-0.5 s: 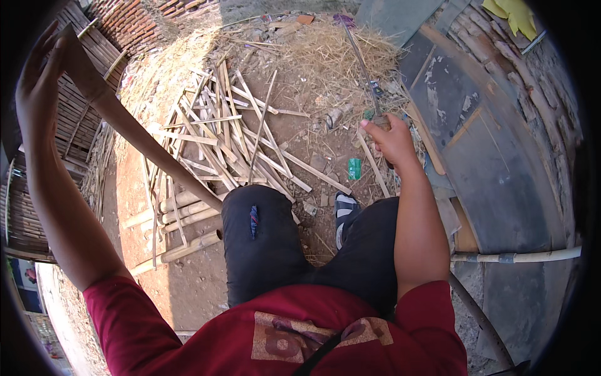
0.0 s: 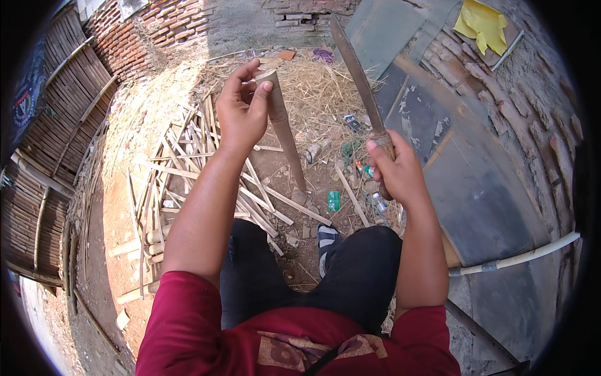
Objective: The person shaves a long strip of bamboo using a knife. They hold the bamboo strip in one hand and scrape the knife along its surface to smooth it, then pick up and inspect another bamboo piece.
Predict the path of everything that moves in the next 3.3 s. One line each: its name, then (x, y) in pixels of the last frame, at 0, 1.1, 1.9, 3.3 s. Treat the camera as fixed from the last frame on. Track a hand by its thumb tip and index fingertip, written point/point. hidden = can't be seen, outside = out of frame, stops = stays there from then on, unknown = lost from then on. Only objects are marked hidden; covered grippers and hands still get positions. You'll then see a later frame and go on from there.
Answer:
machete knife with wooden handle: (368, 102) (332, 103) (281, 136) (238, 110)
long brown bamboo strip: (284, 127) (305, 136) (298, 136) (290, 128)
left hand: (269, 83)/(255, 64) (309, 93)/(288, 72) (291, 237)/(264, 163) (211, 164)/(206, 130)
right hand: (368, 148)/(372, 140) (350, 161)/(350, 151) (273, 183)/(319, 127) (291, 151)/(314, 106)

